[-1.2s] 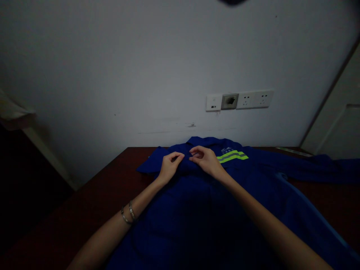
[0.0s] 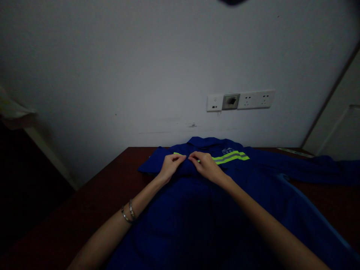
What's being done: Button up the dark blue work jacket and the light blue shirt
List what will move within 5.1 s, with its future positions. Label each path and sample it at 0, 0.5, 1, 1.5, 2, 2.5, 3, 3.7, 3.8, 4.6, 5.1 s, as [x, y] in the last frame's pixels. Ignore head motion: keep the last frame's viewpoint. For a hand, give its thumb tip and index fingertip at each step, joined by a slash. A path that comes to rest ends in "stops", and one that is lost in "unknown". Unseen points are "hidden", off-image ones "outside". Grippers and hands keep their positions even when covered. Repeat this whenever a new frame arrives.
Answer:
left hand: [186, 157]/[187, 158] [183, 159]/[185, 159] [188, 164]/[191, 155] [189, 165]/[192, 163] [191, 168]/[194, 165] [190, 164]/[193, 162] [188, 165]/[190, 164] [190, 167]/[193, 165] [190, 165]/[193, 164] [189, 168]/[191, 167] [191, 168]/[194, 168]
right hand: [191, 159]/[187, 160] [190, 158]/[188, 160] [191, 157]/[189, 159] [194, 157]/[189, 151] [193, 163]/[185, 155] [193, 160]/[189, 152] [199, 154]/[197, 150] [193, 164]/[192, 165] [192, 163]/[192, 164] [195, 162]/[193, 162] [195, 166]/[193, 169]

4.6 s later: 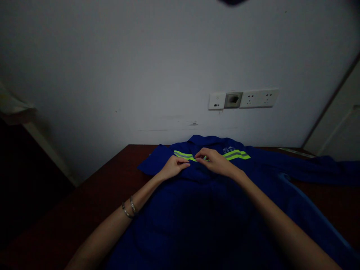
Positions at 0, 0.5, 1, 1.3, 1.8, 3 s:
left hand: [191, 166]/[193, 165] [192, 166]/[196, 166] [191, 162]/[193, 162] [191, 163]/[193, 161] [189, 160]/[191, 160] [186, 156]/[188, 154]
right hand: [197, 160]/[195, 160] [196, 164]/[195, 167] [195, 159]/[193, 161] [195, 161]/[192, 161] [195, 162]/[193, 161] [188, 158]/[187, 162]

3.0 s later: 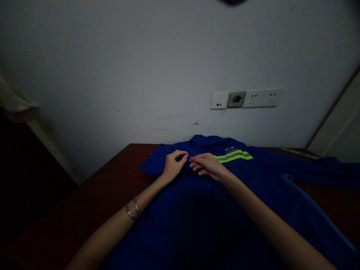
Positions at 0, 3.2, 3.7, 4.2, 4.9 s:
dark blue work jacket with reflective stripes: [215, 190] [211, 190] [209, 188] [209, 187] [217, 202]
left hand: [188, 155]/[190, 154] [177, 201]/[185, 201] unknown
right hand: [190, 158]/[190, 162] outside outside [356, 150]/[354, 144] [286, 232]/[263, 219]

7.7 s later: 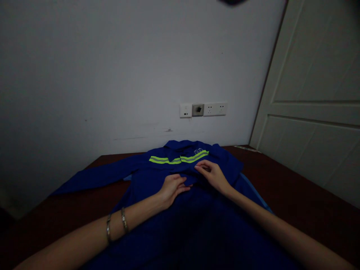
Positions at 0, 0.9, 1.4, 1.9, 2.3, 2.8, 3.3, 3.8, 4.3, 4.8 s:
dark blue work jacket with reflective stripes: [182, 194] [182, 195] [183, 196] [182, 196] [183, 196] [183, 195] [183, 194] [184, 196] [184, 204] [183, 212]
left hand: [188, 180]/[185, 181] [189, 182]/[186, 178] [191, 184]/[188, 178] [188, 185]/[190, 182] [192, 185]/[196, 184] [191, 184]/[196, 183] [189, 177]/[194, 174] [142, 182]/[147, 181] [128, 192]/[123, 199] [125, 196]/[124, 204]
right hand: [196, 167]/[196, 168] [194, 178]/[193, 177] [193, 180]/[194, 179] [193, 182]/[194, 180] [196, 182]/[196, 179] [195, 182]/[191, 179] [196, 178]/[193, 176] [276, 131]/[273, 124] [246, 175]/[253, 181] [242, 184]/[246, 184]

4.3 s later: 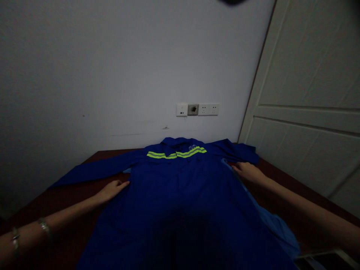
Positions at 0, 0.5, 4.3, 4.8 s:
dark blue work jacket with reflective stripes: [179, 191] [178, 197] [181, 211] [183, 204]
left hand: [129, 181]/[124, 188] [126, 184]/[125, 192] outside/[79, 265] unknown
right hand: [232, 166]/[238, 171] [228, 173]/[232, 173] [317, 225]/[301, 217] [309, 261]/[311, 266]

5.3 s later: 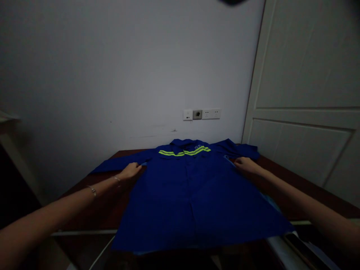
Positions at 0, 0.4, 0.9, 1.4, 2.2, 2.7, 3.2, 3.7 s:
left hand: [142, 166]/[139, 170] [151, 160]/[147, 165] [150, 156]/[146, 159] [144, 155]/[142, 158] [148, 164]/[146, 168] [140, 167]/[139, 171] [140, 179]/[137, 181] [139, 157]/[136, 160]
right hand: [234, 164]/[235, 166] [223, 157]/[227, 161] [220, 152]/[226, 156] [226, 152]/[228, 155] [224, 158]/[228, 161] [228, 162]/[232, 166] [235, 169]/[238, 171] [220, 148]/[223, 149]

